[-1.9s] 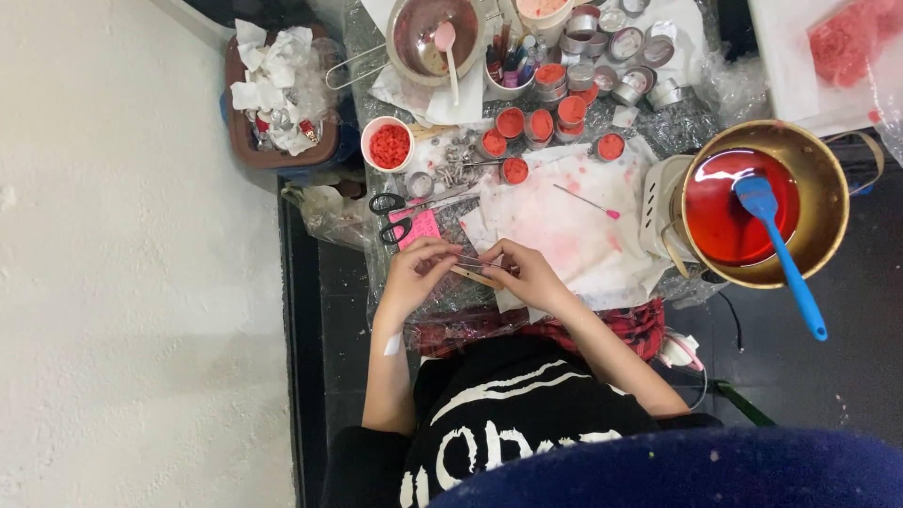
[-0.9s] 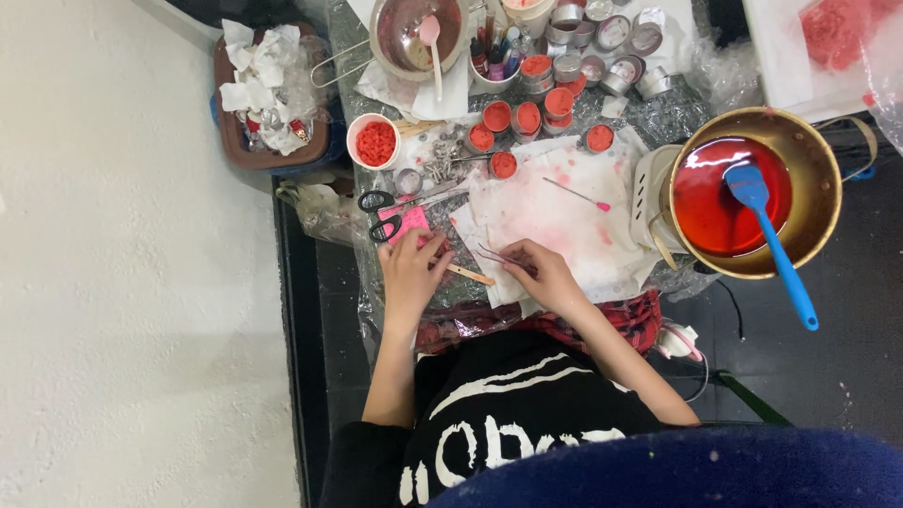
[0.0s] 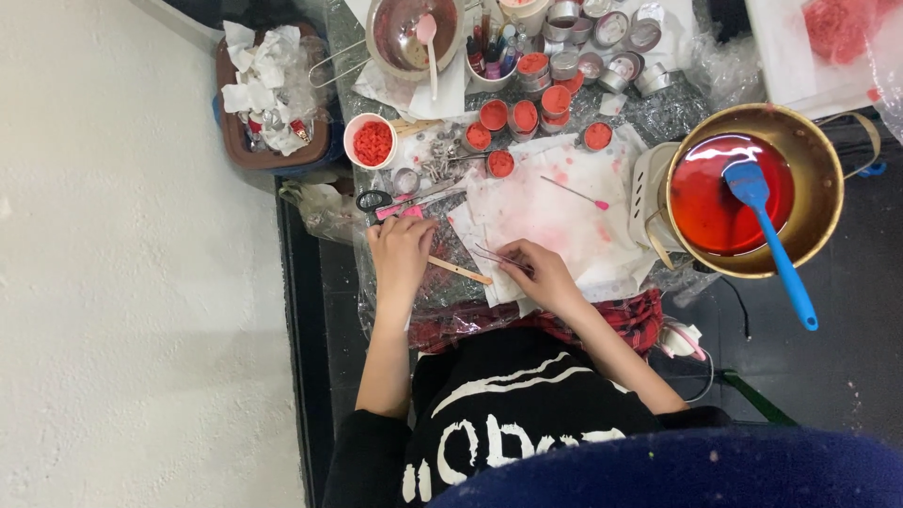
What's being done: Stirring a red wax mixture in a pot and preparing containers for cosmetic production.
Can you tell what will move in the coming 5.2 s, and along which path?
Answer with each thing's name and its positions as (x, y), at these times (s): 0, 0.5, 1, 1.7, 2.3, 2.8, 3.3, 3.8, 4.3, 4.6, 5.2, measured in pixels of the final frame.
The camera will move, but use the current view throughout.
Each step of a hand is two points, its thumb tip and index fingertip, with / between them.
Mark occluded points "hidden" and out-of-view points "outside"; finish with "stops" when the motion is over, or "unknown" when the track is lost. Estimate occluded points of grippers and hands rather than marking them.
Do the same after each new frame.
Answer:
pink tweezers: (499, 258) (498, 257) (538, 257) (750, 150) (731, 144) (749, 153) hidden hidden hidden (749, 156) (749, 162)
left hand: (431, 231)/(433, 220) (430, 226)/(425, 225) (539, 202)/(534, 192) (632, 299)/(635, 278) (637, 290)/(635, 277) (634, 289)/(634, 274) stops
right hand: (501, 266)/(501, 253) (502, 266)/(503, 251) (541, 269)/(541, 254) (763, 160)/(769, 154) (744, 152)/(740, 152) (768, 160)/(764, 158) (775, 144)/(764, 132) (782, 146)/(781, 145) (770, 146)/(765, 143) (769, 161)/(764, 157) (766, 162)/(775, 159)

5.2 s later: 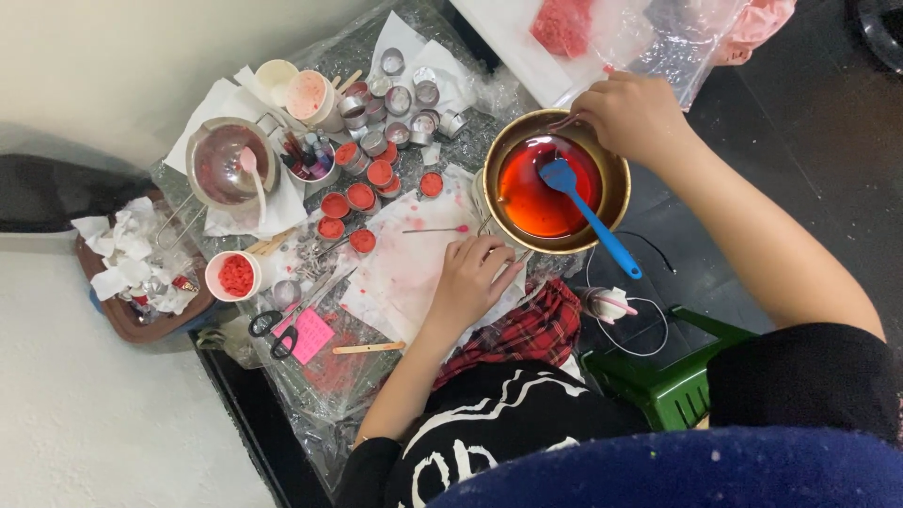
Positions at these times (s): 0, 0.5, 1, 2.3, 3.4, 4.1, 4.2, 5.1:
pink tweezers: (566, 121) (590, 143) (568, 167) (578, 153) (583, 178) (484, 295) (445, 288) (328, 308)
left hand: (518, 267)/(510, 259) (518, 267)/(512, 252) (516, 267)/(510, 254) (516, 266)/(511, 256) (508, 268)/(505, 248) (467, 288)/(469, 270) (438, 292)/(435, 280) (472, 271)/(457, 236)
right hand: (577, 116)/(584, 111) (603, 150)/(599, 141) (581, 174)/(581, 166) (580, 159)/(595, 150) (591, 181)/(595, 172) (477, 295)/(481, 279) (471, 303)/(475, 276) (630, 238)/(634, 229)

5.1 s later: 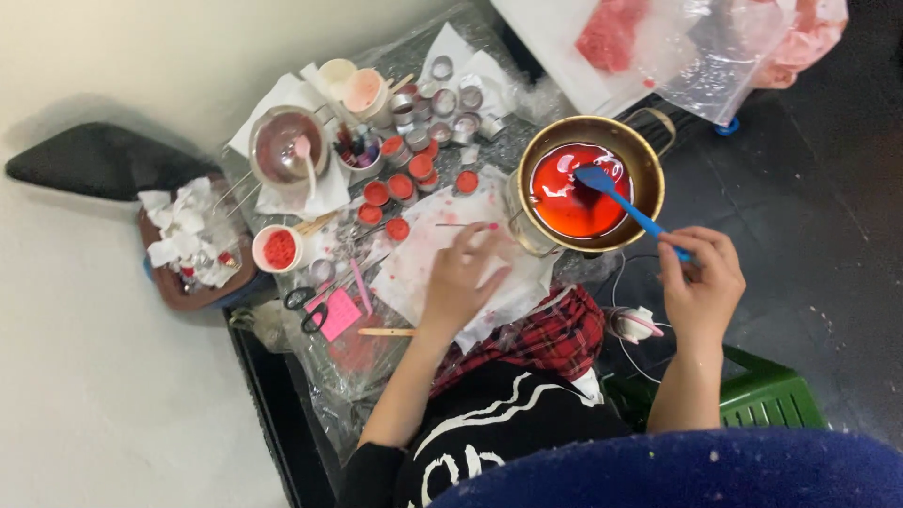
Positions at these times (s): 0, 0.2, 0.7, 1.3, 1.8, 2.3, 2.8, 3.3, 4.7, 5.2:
blue silicone spatula: (628, 209) (641, 202) (651, 180) (609, 187) (585, 167) (562, 183) (603, 206) (642, 214) (631, 235) (656, 237)
left hand: (502, 266)/(490, 231) (542, 271)/(541, 247) (542, 271)/(536, 262) (542, 267)/(533, 260) (539, 268)/(530, 264) (537, 268)/(528, 264) (540, 270)/(532, 266) (548, 273)/(542, 265) (554, 278)/(551, 269) (556, 278)/(551, 269)
right hand: (660, 244)/(665, 235) (689, 224)/(687, 222) (685, 185)/(697, 176) (645, 197)/(650, 180) (607, 169)/(608, 159) (572, 196)/(575, 183) (623, 221)/(620, 217) (663, 231)/(655, 232) (664, 237)/(649, 261) (706, 235)/(676, 265)

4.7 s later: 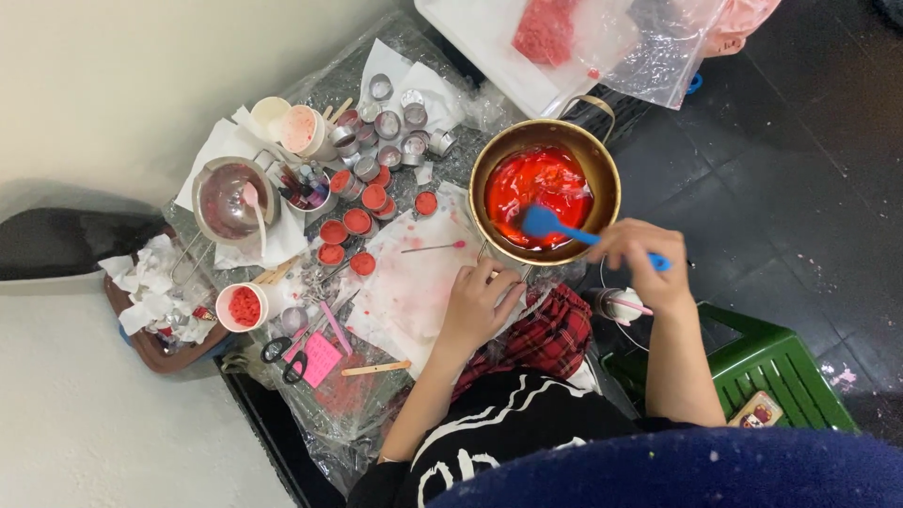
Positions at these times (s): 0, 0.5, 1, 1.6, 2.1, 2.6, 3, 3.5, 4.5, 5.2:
blue silicone spatula: (588, 238) (616, 234) (616, 212) (588, 240) (619, 220) (592, 211) (589, 219) (605, 194) (566, 182) (566, 182)
left hand: (522, 287)/(517, 279) (524, 288)/(517, 280) (523, 288)/(517, 279) (524, 288)/(518, 279) (525, 288)/(518, 280) (527, 288)/(520, 280) (526, 288)/(519, 280) (501, 272)/(493, 262) (470, 244)/(442, 217) (471, 244)/(443, 217)
right hand: (621, 238)/(613, 260) (667, 226)/(641, 259) (667, 207)/(640, 240) (621, 234)/(615, 263) (676, 209)/(644, 245) (626, 211)/(614, 235) (622, 213)/(612, 241) (639, 216)/(623, 218) (560, 253)/(576, 244) (547, 258)/(579, 245)

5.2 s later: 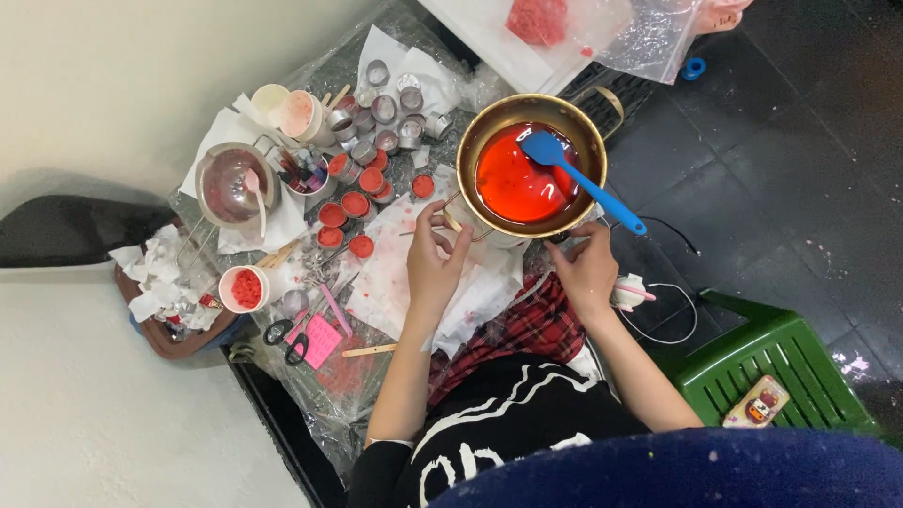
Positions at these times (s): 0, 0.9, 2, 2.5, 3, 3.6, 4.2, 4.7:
left hand: (470, 230)/(443, 204) (428, 250)/(428, 244) (427, 249)/(424, 232) (409, 245)/(408, 243) (420, 265)/(419, 264) (500, 178)/(493, 177) (398, 264)/(396, 261) (408, 296)/(402, 285)
right hand: (549, 246)/(581, 232) (482, 258)/(480, 248) (524, 255)/(519, 251) (526, 257)/(520, 253) (526, 258)/(522, 253) (524, 260)/(521, 251) (524, 259)/(521, 249) (552, 250)/(543, 250)

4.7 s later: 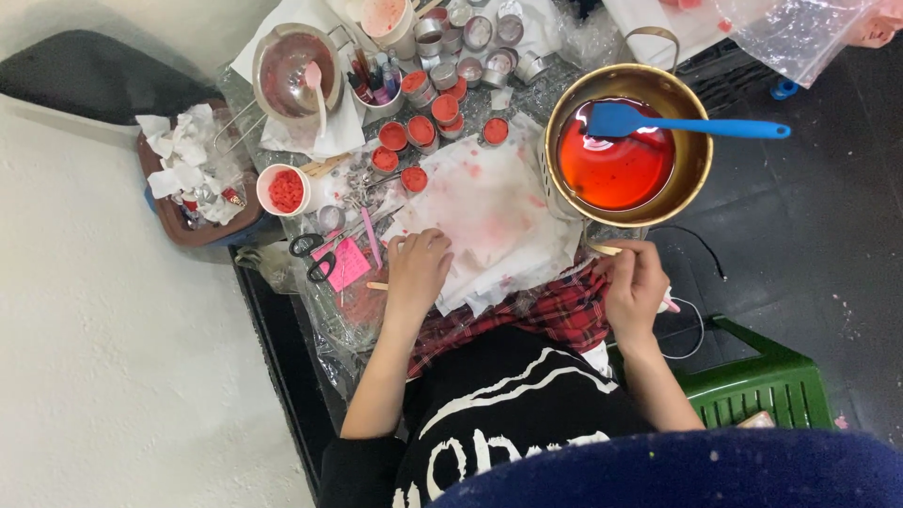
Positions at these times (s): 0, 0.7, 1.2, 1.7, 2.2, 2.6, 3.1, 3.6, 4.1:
left hand: (452, 258)/(448, 246) (431, 205)/(426, 200) (430, 199)/(422, 199) (559, 171)/(549, 168) (414, 202)/(413, 193) (412, 216)/(407, 213) stops

